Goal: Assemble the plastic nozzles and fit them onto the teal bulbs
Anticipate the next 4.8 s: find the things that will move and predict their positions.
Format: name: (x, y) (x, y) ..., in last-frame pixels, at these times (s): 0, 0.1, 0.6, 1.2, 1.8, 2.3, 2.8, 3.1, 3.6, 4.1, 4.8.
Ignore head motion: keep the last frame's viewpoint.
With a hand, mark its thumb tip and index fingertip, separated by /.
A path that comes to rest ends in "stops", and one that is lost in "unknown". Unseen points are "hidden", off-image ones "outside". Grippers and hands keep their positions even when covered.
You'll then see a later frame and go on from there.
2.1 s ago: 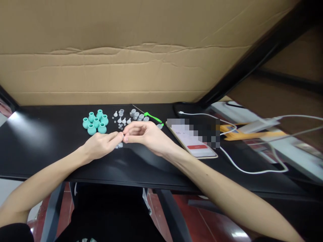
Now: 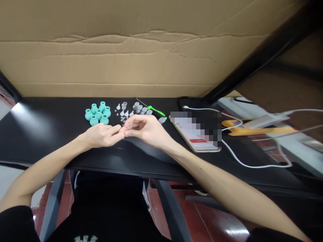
white plastic nozzle cone: hidden hidden (122, 117) (120, 128) (118, 123) (122, 127) (126, 130) (132, 123) (129, 139) (137, 118) (132, 126)
left hand: (121, 130)/(121, 132) (118, 127)/(121, 130) (116, 123)/(122, 125) (118, 124)/(122, 129) (121, 126)/(123, 129) (122, 128)/(123, 131) (117, 128)/(122, 132) (120, 123)/(121, 126) (116, 127)/(118, 129) (125, 127)/(117, 125) (116, 124)/(105, 130)
right hand: (120, 138)/(125, 130) (119, 133)/(125, 128) (126, 125)/(124, 129) (120, 127)/(127, 129) (121, 128)/(128, 130) (123, 130)/(128, 125) (122, 132)/(126, 130) (123, 128)/(125, 127) (118, 131)/(125, 126) (129, 123)/(130, 120) (133, 127)/(133, 126)

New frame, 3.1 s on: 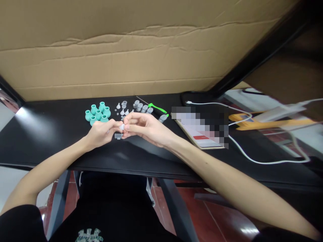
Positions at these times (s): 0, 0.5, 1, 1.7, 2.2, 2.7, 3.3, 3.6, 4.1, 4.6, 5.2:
white plastic nozzle cone: (122, 127) (121, 143) (126, 122) (130, 127) (125, 127) stops
white plastic nozzle cone: hidden hidden hidden hidden (134, 116) (126, 116) (117, 113) (121, 118) (120, 117) (120, 119) (122, 122)
left hand: (119, 124)/(121, 126) (116, 127)/(118, 129) (124, 127)/(117, 126) (116, 125)/(105, 131) (117, 126)/(105, 133) (128, 118)/(123, 127) (123, 112)/(119, 115) (126, 119)/(124, 120) (121, 120)/(122, 119) (118, 121)/(120, 121) (118, 122)/(123, 123)
right hand: (121, 129)/(125, 127) (117, 132)/(124, 126) (129, 123)/(129, 120) (134, 126)/(134, 125) (138, 114)/(135, 116) (128, 122)/(126, 125) (129, 114)/(125, 117) (129, 117)/(126, 116) (127, 116)/(126, 118) (128, 115)/(131, 116) (123, 122)/(126, 125)

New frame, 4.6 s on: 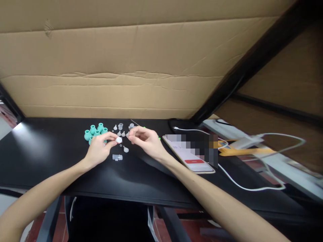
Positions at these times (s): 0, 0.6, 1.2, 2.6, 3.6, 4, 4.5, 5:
white plastic nozzle cone: (119, 140) (121, 143) (122, 142) (122, 144) (123, 144) (122, 142) (122, 143) (124, 144)
left hand: (117, 142)/(119, 142) (117, 143)/(122, 144) (115, 142)/(122, 142) (124, 147)/(122, 146) (126, 146)/(123, 146) (124, 144)/(121, 143) (122, 145)/(121, 144) (123, 148)/(121, 147)
right hand: (127, 137)/(129, 138) (122, 143)/(125, 146) (124, 143)/(124, 144) (126, 143)/(126, 148) (125, 142)/(125, 145) (125, 144)/(123, 146) (123, 145)/(124, 144) (127, 147)/(127, 145)

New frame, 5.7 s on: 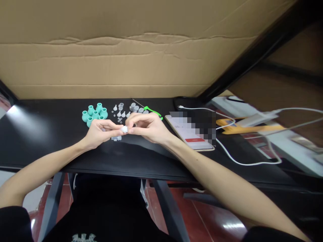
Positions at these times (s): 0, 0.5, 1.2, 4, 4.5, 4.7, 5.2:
white plastic nozzle cone: (125, 129) (123, 128) (122, 130) (131, 123) stops
white plastic nozzle cone: (128, 115) hidden hidden (127, 113) (130, 106) (126, 109) (110, 105)
right hand: (125, 133)/(128, 131) (124, 129)/(127, 130) (122, 130)/(123, 126) (130, 112)/(125, 114) (132, 107)/(131, 108) (127, 112)/(131, 111) (123, 118)/(119, 120)

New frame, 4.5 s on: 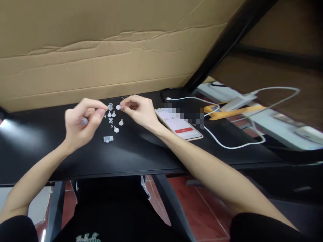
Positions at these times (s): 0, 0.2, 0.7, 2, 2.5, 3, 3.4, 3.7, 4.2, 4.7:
white plastic nozzle cone: (119, 107) (114, 111) (98, 110) (103, 110) (110, 121) (110, 126) (112, 131) (112, 132) (109, 129) (106, 123)
left hand: (103, 111)/(103, 115) (111, 118)/(107, 118) (102, 110)/(101, 114) (104, 113)/(101, 111) (109, 123)/(106, 124) (110, 128)/(108, 127) (108, 129)/(112, 130) (105, 130)/(112, 132) (108, 130)/(110, 129) (103, 124)/(110, 120)
right hand: (121, 108)/(120, 109) (114, 115)/(119, 113) (114, 119)/(111, 122) (110, 106)/(112, 103) (111, 121)/(112, 123) (109, 130)/(113, 120) (111, 134)/(110, 125) (110, 137)/(111, 127) (109, 132)/(111, 124) (113, 118)/(114, 117)

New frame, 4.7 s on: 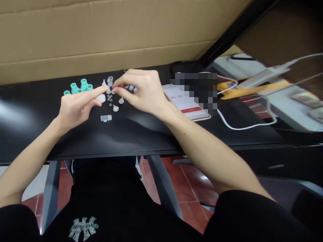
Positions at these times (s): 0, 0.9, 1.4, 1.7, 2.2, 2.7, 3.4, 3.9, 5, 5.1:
white plastic nozzle cone: (101, 98) (94, 89) (92, 86) (90, 85) (91, 85) (90, 85) (97, 91) hidden (100, 101) (100, 101)
white plastic nozzle cone: hidden (115, 84) (117, 84) (115, 92) (114, 93) (112, 93) (112, 93) hidden hidden hidden
white plastic nozzle cone: (108, 91) (108, 91) (108, 91) (108, 91) (107, 92) (109, 81) (108, 91) hidden hidden hidden
left hand: (97, 100)/(105, 94) (98, 91)/(100, 89) (95, 89)/(98, 86) (94, 87)/(95, 85) (95, 87)/(95, 86) (96, 87)/(94, 86) (104, 92)/(100, 91) (110, 107)/(100, 100) (103, 107)/(107, 82) (103, 106)/(111, 85)
right hand: (109, 94)/(111, 93) (116, 84)/(119, 82) (117, 84)/(117, 82) (117, 90)/(111, 89) (109, 92)/(106, 97) (113, 70)/(112, 80) (107, 84)/(105, 87) (104, 105)/(100, 108) (105, 96)/(103, 97) (100, 102)/(99, 103)

